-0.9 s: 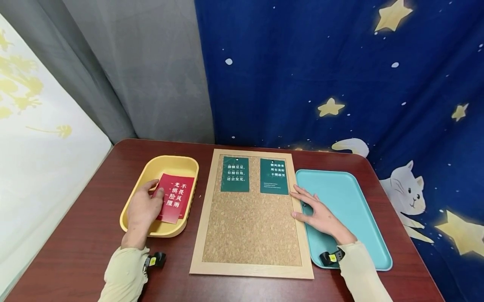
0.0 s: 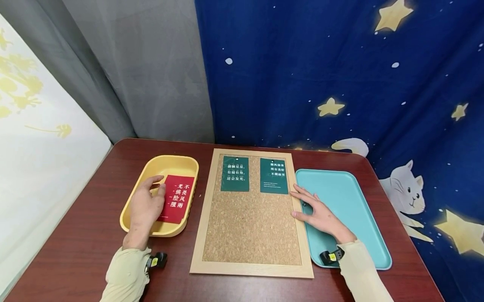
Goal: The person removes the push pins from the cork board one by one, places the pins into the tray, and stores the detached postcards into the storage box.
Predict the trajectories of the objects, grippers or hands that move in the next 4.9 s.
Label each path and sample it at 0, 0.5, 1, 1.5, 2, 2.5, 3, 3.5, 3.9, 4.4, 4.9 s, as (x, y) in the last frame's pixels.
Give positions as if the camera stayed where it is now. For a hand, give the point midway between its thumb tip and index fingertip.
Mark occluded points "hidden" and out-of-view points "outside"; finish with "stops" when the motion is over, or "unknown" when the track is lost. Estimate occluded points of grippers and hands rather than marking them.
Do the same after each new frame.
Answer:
left hand: (157, 181) (165, 176) (184, 172) (203, 176) (212, 179) (220, 180) (222, 181) stops

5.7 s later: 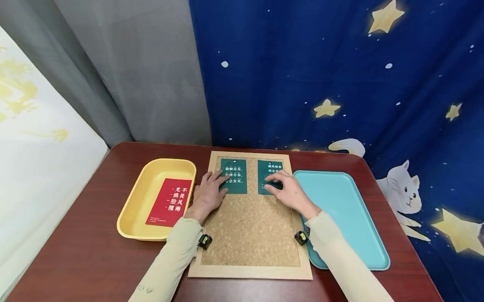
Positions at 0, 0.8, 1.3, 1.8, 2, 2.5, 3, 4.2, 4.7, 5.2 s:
right hand: (261, 183) (253, 177) (251, 176) (249, 176) (247, 175) (246, 176) (244, 175) (241, 170) (240, 167) (237, 165)

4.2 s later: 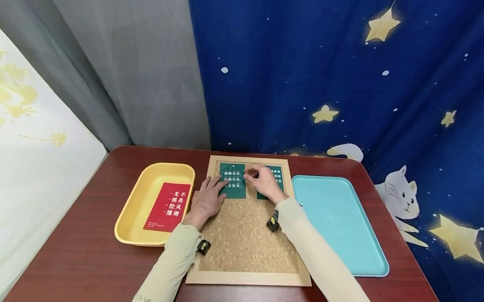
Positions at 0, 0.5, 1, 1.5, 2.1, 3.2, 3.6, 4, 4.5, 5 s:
right hand: (240, 174) (238, 171) (236, 169) (234, 167) (233, 167) (231, 167) stops

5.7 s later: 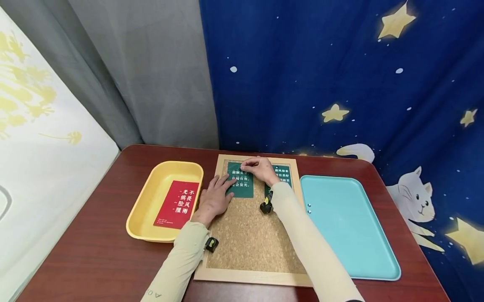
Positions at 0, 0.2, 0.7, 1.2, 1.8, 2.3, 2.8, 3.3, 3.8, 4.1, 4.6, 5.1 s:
small silver push pin: (241, 165) (242, 165) (243, 167) (248, 167) (262, 168) (273, 172) (282, 175) (290, 177) (297, 180) (300, 180) (306, 183) (306, 184)
right hand: (236, 166) (238, 167) (239, 168) (244, 167) (258, 168) (269, 172) (278, 175) (286, 176) (294, 179) (298, 180) (302, 183) (303, 184)

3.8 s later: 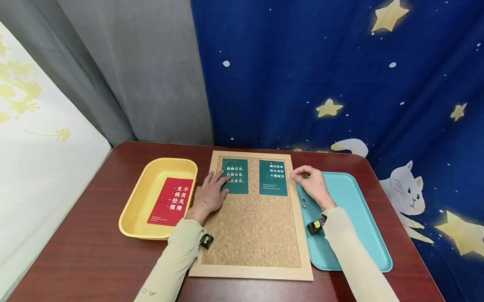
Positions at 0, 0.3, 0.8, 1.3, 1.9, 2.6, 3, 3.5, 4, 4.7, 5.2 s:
small silver push pin: (291, 175) (294, 176) (300, 179) (300, 180) (300, 181) hidden hidden (302, 182) stops
right hand: (288, 174) (293, 176) (297, 179) (297, 180) (296, 180) (288, 191) (285, 197) (280, 202) (279, 208) unknown

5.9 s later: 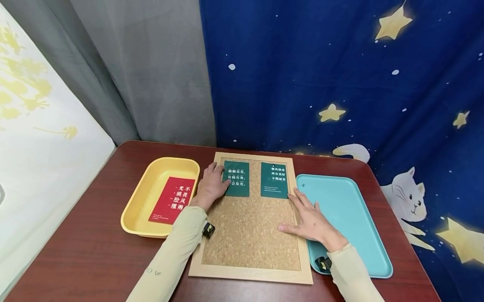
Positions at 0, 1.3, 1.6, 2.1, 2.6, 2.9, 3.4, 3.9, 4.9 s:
green postcard with white text: (236, 179) (236, 179) (236, 180) (236, 179) (236, 177) (237, 176) (236, 175) (234, 171) (221, 170)
left hand: (222, 174) (223, 170) (223, 171) (223, 174) (224, 170) (226, 167) (226, 164) (224, 160) (208, 159)

